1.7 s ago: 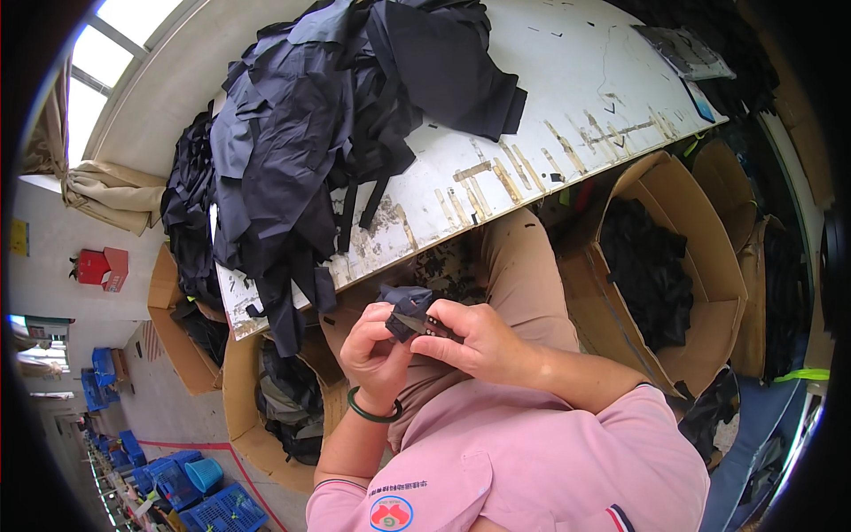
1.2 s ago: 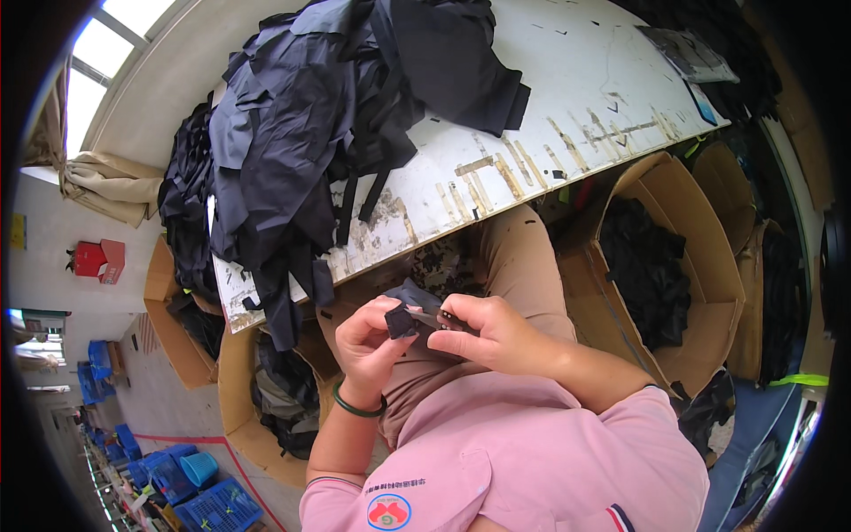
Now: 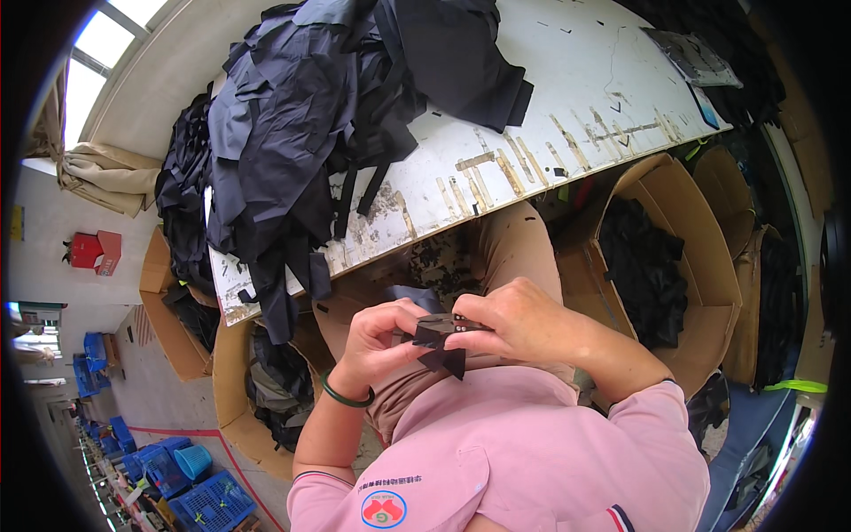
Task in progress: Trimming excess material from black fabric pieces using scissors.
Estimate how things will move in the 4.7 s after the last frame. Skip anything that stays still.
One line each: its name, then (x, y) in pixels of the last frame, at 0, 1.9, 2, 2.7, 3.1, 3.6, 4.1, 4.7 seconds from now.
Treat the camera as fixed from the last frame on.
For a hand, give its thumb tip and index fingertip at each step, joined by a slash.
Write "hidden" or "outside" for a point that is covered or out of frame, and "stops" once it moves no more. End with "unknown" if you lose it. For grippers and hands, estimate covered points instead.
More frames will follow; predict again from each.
small metal snip scissors: (452, 325) (461, 357) (461, 357) (460, 359) (453, 330) (454, 321) (456, 318) (714, 246)
black fabric piece: (436, 343) (434, 385) (434, 385) (437, 389) (433, 312) (433, 321) (434, 331) (557, 283)
left hand: (428, 348)/(426, 341) (421, 389)/(433, 380) (421, 389)/(433, 380) (428, 387)/(437, 379) (430, 327)/(428, 318) unknown
right hand: (454, 347)/(473, 323) (472, 379)/(487, 350) (472, 379)/(488, 349) (469, 377)/(482, 351) (455, 355)/(476, 328) (453, 350)/(472, 324) (455, 343)/(475, 320) (703, 249)/(702, 247)

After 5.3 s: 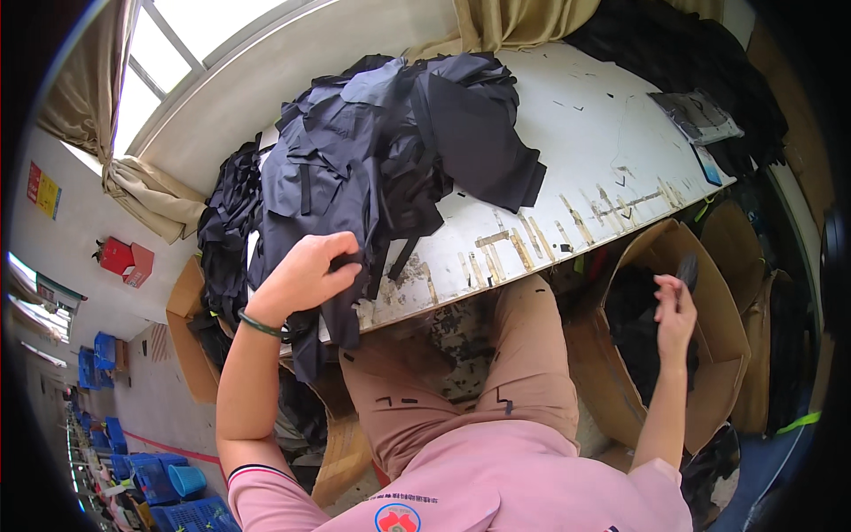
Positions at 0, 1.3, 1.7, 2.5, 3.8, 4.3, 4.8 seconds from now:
small metal snip scissors: (675, 295) (477, 331) (470, 348) (470, 371) (454, 325) (466, 327) (447, 372)
black fabric piece with strap: (348, 259) (403, 338) (421, 355) (427, 391) (431, 371) (431, 370) (423, 354)
left hand: (355, 272)/(349, 261) (335, 339)/(324, 316) (430, 374)/(416, 350) (417, 377)/(427, 364) (426, 369)/(418, 365) (426, 374)/(417, 371) (422, 365)/(411, 364)
right hand: (670, 289)/(661, 286) (451, 350)/(463, 342) (438, 366)/(450, 359) (446, 394)/(443, 385) (436, 352)/(432, 343) (448, 344)/(451, 336) (436, 391)/(449, 390)

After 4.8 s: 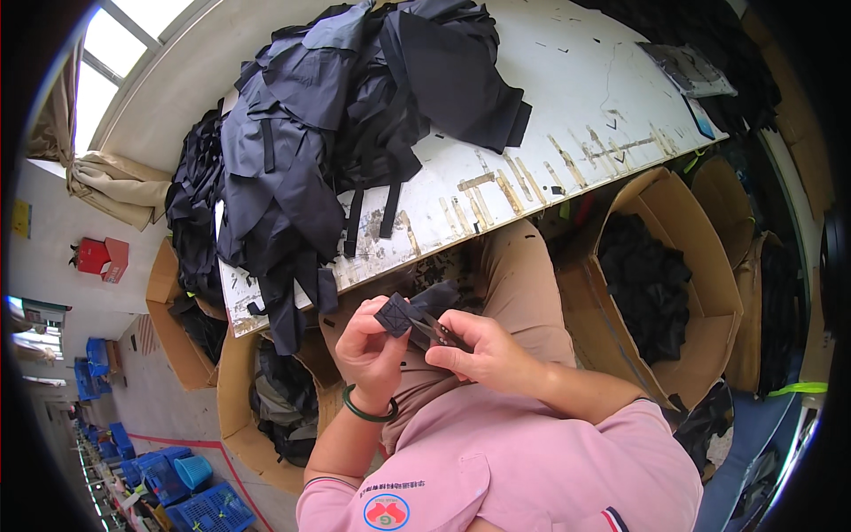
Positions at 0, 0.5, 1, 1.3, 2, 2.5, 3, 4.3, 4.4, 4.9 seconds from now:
small metal snip scissors: (439, 332) (435, 333) (436, 332) (443, 331) (451, 337) (454, 338) (456, 342) (459, 371) stops
black fabric piece with strap: (410, 314) (418, 314) (421, 318) (423, 320) (421, 325) (429, 342) (436, 354) (440, 396) stops
left hand: (410, 326)/(397, 327) (419, 332)/(407, 330) (422, 334)/(412, 336) (419, 339)/(410, 341) (418, 343)/(409, 339) (423, 353)/(412, 346) (427, 363)/(423, 354) (419, 391)/(431, 382) (422, 393)/(433, 385) (427, 397)/(436, 390)
right hand: (428, 356)/(442, 353) (422, 358)/(440, 344) (424, 354)/(440, 347) (432, 352)/(448, 349) (444, 362)/(465, 352) (447, 363)/(468, 346) (451, 364)/(471, 345) (465, 391)/(474, 366) (463, 394)/(472, 370) (470, 391)/(477, 369)

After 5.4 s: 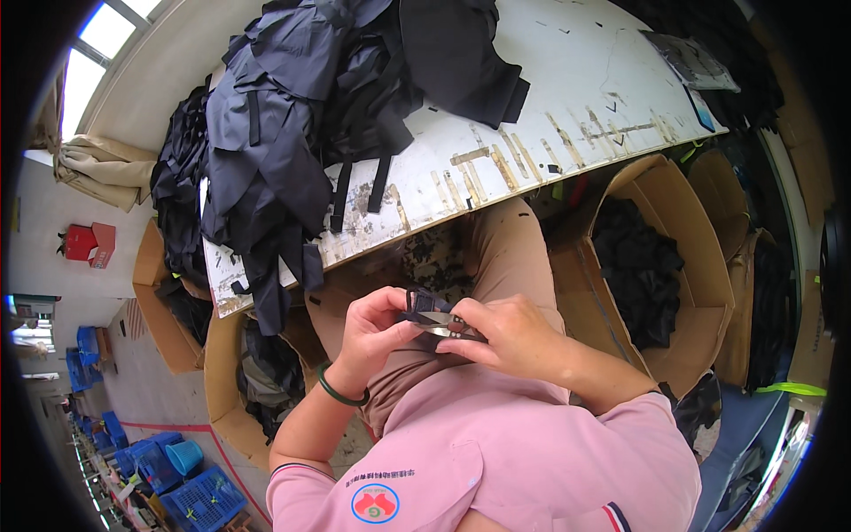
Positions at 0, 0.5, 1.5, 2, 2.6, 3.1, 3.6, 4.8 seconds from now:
small metal snip scissors: (448, 325) (448, 324) (570, 262) (721, 329) (637, 225) (488, 264) (544, 183) (445, 235)
black fabric piece with strap: (425, 314) (425, 308) (472, 310) (657, 251) hidden hidden hidden hidden
black fabric piece with strap: hidden hidden (262, 23) (262, 23) (262, 23) (272, 56) (454, 220) (270, 355)
left hand: (421, 326)/(420, 313) (425, 332)/(420, 322) (393, 259)/(388, 239) (324, 107)/(303, 69) (330, 146)/(320, 140) (263, 82)/(261, 83) (448, 282)/(463, 260) (348, 288)/(316, 229)
right hand: (447, 354)/(461, 322) (445, 352)/(463, 326) (556, 290)/(568, 281) (709, 319)/(708, 322) (631, 219)/(624, 223) (473, 259)/(467, 261) (526, 185)/(522, 183) (413, 276)/(413, 242)

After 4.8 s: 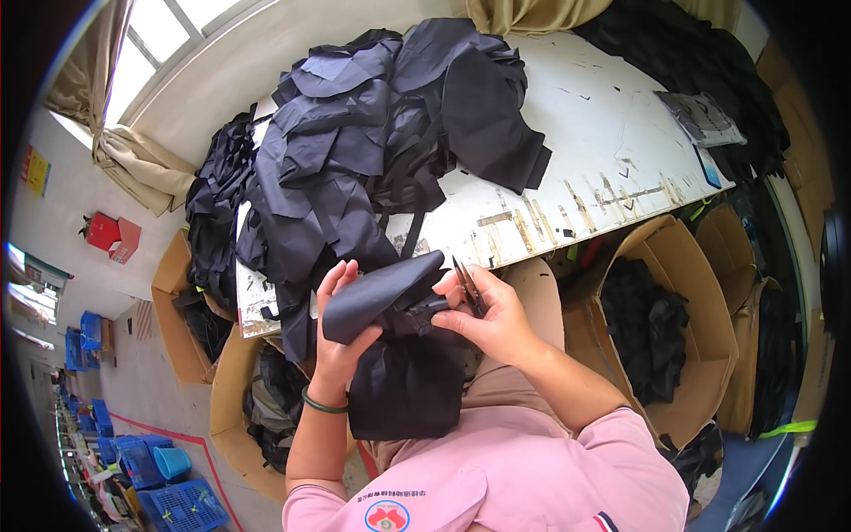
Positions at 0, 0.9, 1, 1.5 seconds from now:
small metal snip scissors: (469, 289) (509, 309) (507, 315) (506, 318)
black fabric piece with strap: (399, 339) (451, 367) (445, 373) (433, 371)
left hand: (382, 326)/(356, 271) (449, 340)/(440, 321) (445, 338)/(437, 325) (424, 343)/(421, 333)
right hand: (439, 321)/(442, 292) (476, 327)/(470, 306) (474, 329)/(474, 302) (479, 337)/(483, 324)

